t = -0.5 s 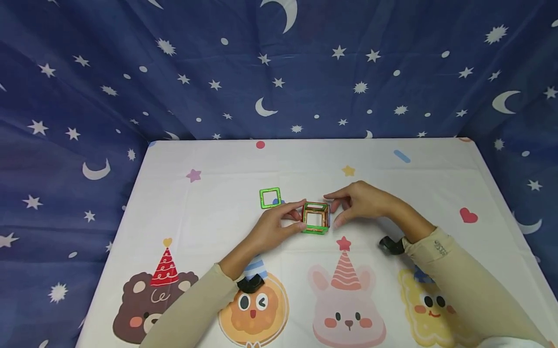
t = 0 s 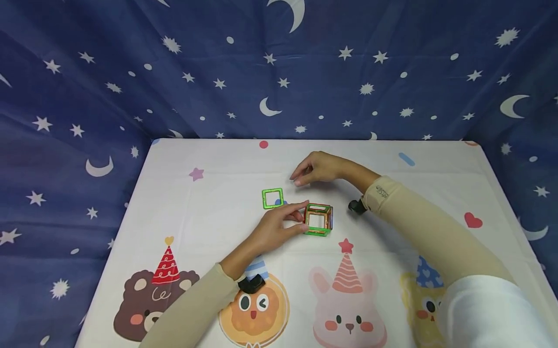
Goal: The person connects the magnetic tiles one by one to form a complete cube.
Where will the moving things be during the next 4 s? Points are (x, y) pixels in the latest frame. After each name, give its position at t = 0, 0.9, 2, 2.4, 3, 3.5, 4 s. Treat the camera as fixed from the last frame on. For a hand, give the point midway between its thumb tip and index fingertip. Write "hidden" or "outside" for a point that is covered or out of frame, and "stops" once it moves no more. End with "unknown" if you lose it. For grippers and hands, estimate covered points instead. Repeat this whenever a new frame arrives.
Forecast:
green square magnetic tile: (273, 198) (273, 199) (318, 179) (322, 204) (322, 215) stops
right hand: (293, 183) (280, 191) (328, 181) (332, 200) (330, 210) stops

